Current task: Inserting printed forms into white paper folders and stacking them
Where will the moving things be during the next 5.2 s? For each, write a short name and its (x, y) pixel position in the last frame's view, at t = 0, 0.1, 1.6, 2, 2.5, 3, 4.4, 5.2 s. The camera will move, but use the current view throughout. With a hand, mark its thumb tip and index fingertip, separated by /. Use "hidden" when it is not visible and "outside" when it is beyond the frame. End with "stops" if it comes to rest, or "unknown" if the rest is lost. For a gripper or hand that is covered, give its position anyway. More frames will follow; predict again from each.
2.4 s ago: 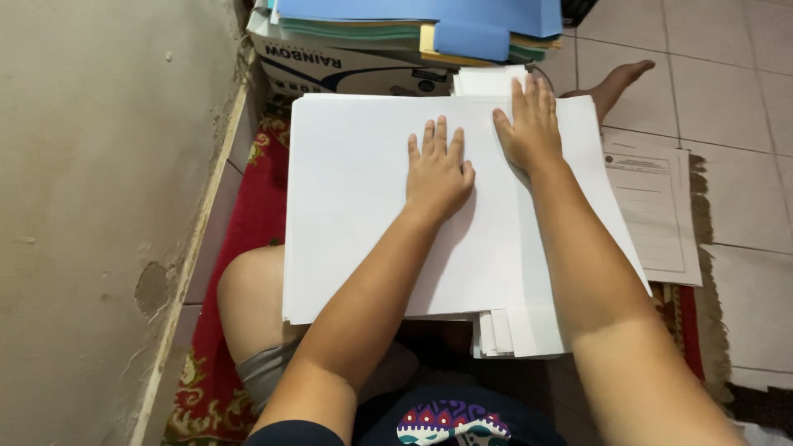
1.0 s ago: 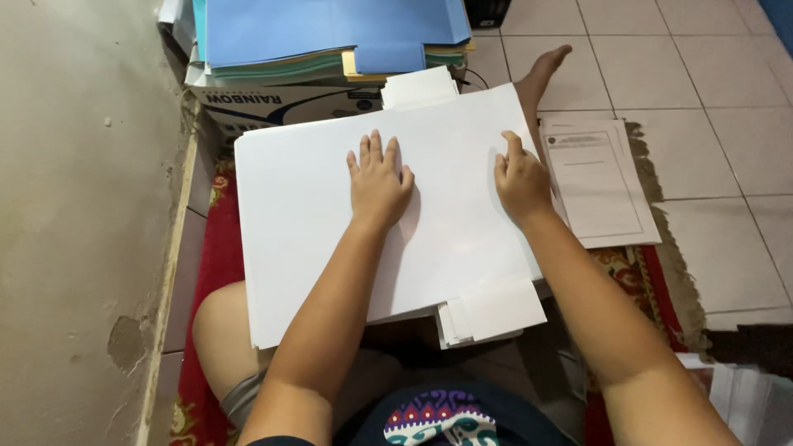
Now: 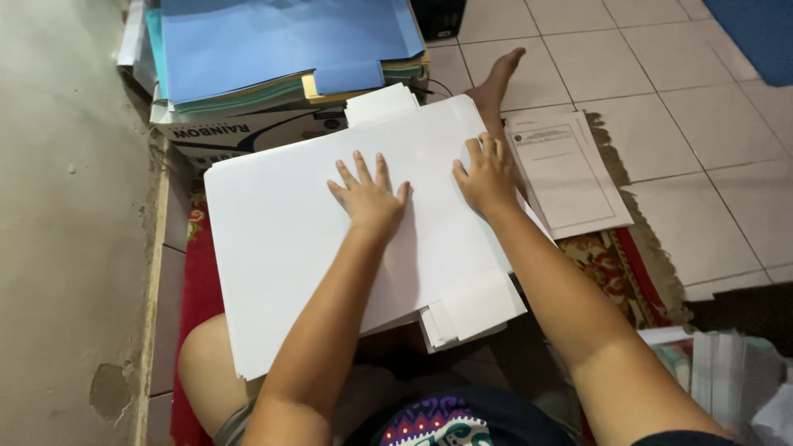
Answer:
white paper folder with printed cover: (564, 173) (564, 173) (564, 173) (564, 173) (564, 173) (570, 169) (457, 201) (446, 201)
left hand: (406, 183)/(379, 160) (406, 184)/(378, 158) (406, 182)/(378, 157) (405, 184)/(377, 158) (406, 184)/(378, 156) (407, 181)/(379, 154) (403, 193)/(401, 173) (382, 202)/(362, 174)
right hand: (456, 163)/(467, 149) (456, 162)/(466, 147) (483, 238)/(493, 207) (548, 211)/(528, 204) (539, 219)/(541, 223) (552, 210)/(555, 205) (446, 233)/(456, 224) (505, 209)/(532, 197)

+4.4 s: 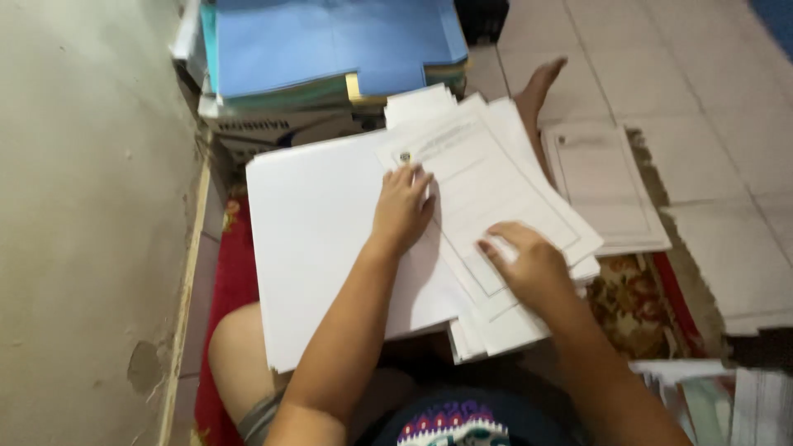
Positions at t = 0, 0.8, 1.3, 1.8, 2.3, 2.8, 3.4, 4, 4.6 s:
white paper folder with printed cover: (489, 211) (471, 216) (465, 216) (458, 217) (450, 207) (459, 209) (458, 207) (467, 196) (438, 217)
left hand: (434, 198)/(433, 178) (414, 207)/(394, 178) (409, 216)/(396, 183) (405, 213)/(389, 179) (413, 226)/(396, 182) (409, 218)/(395, 177) (413, 219)/(398, 176) (413, 218)/(394, 182) (376, 200)/(371, 181)
right hand: (477, 242)/(486, 233) (537, 221)/(565, 210) (529, 233)/(561, 219) (530, 237)/(547, 220) (531, 202)/(537, 197) (537, 201)/(538, 184) (541, 209)/(542, 169) (541, 200)/(525, 171) (408, 256)/(399, 227)

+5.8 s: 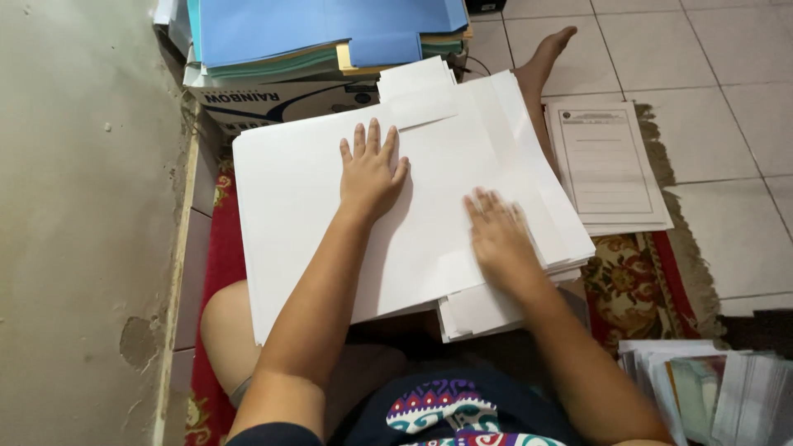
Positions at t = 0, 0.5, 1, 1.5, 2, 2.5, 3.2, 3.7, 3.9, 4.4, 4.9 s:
white paper folder with printed cover: (415, 208) (408, 208) (403, 211) (399, 213) (401, 210) (399, 212) (394, 211) (403, 209) (401, 209) (404, 212) (408, 211)
right hand: (472, 235)/(463, 202) (528, 245)/(537, 210) (564, 212)/(571, 190) (487, 104)/(471, 78) (519, 212)/(512, 182) (484, 151)/(498, 120) (472, 174)/(485, 131) (491, 293)/(487, 206) (462, 340)/(441, 236) (434, 271)/(446, 216) (426, 147)/(453, 117)

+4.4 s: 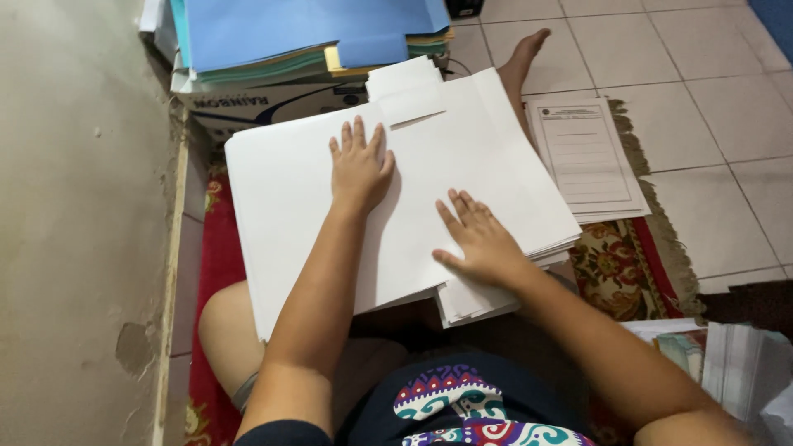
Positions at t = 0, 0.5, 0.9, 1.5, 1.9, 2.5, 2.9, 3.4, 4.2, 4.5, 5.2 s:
left hand: (391, 154)/(380, 126) (392, 155)/(384, 130) (389, 154)/(380, 128) (388, 153)/(366, 123) (389, 154)/(372, 126) (392, 154)/(371, 125) (392, 149)/(366, 120) (414, 205)/(399, 175) (439, 153)/(407, 127) (439, 151)/(413, 122) (437, 151)/(414, 123)
right hand: (429, 259)/(438, 206) (414, 141)/(439, 113) (394, 123)/(404, 86) (400, 110)/(409, 79) (486, 182)/(497, 149) (462, 142)/(477, 112) (448, 138)/(466, 109) (453, 161)/(464, 132) (505, 240)/(528, 206) (578, 211)/(587, 206) (565, 203)/(567, 202)

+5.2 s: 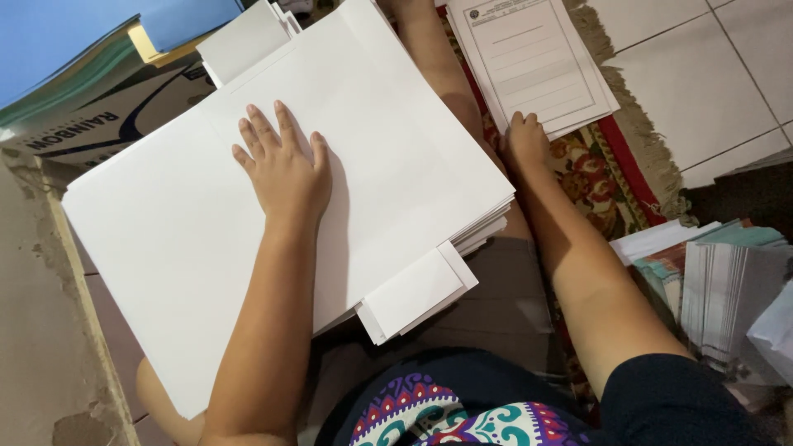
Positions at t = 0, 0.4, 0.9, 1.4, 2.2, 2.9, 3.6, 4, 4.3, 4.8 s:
white paper folder with printed cover: (291, 198) (290, 209) (185, 263) stops
white paper folder with printed cover: (530, 59) (521, 58) (371, 81) (327, 120) (351, 164) (351, 161) (347, 157) (345, 163) (339, 158) (319, 134)
left hand: (316, 137)/(278, 106) (316, 142)/(277, 111) (273, 138)/(349, 127) (262, 215)/(279, 201) (269, 211)/(241, 168) (272, 217)/(241, 168) (285, 214)/(246, 162) (285, 211)/(248, 163) (285, 210)/(248, 163) (265, 206)/(250, 164)
right hand: (518, 125)/(520, 123) (538, 90)/(545, 98) (420, 204)/(377, 183) (416, 180)/(454, 126) (417, 179)/(417, 126) (422, 176)/(420, 124) (412, 177)/(423, 133) (411, 189)/(398, 128) (410, 195)/(395, 132) (344, 238)/(328, 194)

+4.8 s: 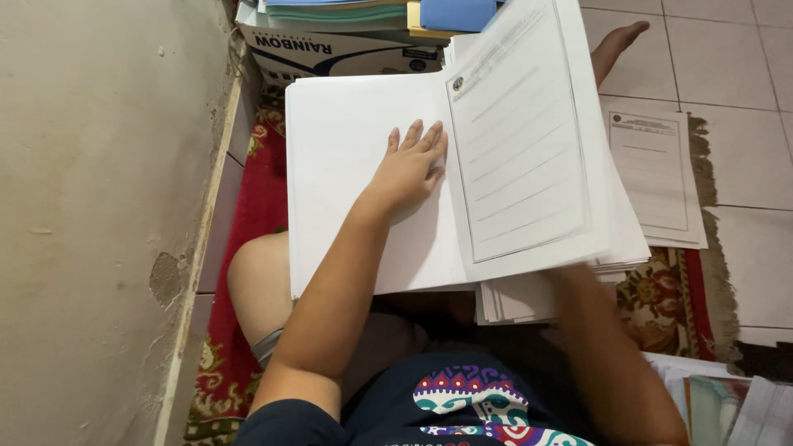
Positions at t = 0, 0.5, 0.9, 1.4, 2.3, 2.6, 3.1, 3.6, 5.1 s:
white paper folder with printed cover: (520, 142) (452, 182) (457, 185) (461, 183) (453, 192) (443, 186) (441, 186) (440, 185) (454, 186)
left hand: (442, 174)/(446, 138) (189, 115)/(211, 81) (457, 137)/(448, 102) (460, 132)/(451, 107) (460, 138)/(453, 108) (459, 138)/(452, 108) (460, 138)/(453, 109) (461, 140)/(453, 110) (466, 141)/(457, 107)
right hand: (520, 225)/(513, 187) (434, 260)/(443, 205) (435, 257)/(446, 204) (508, 226)/(505, 195) (639, 250)/(630, 218) (578, 215)/(577, 194) (584, 178)/(574, 145) (558, 186)/(566, 152) (461, 289)/(459, 224)

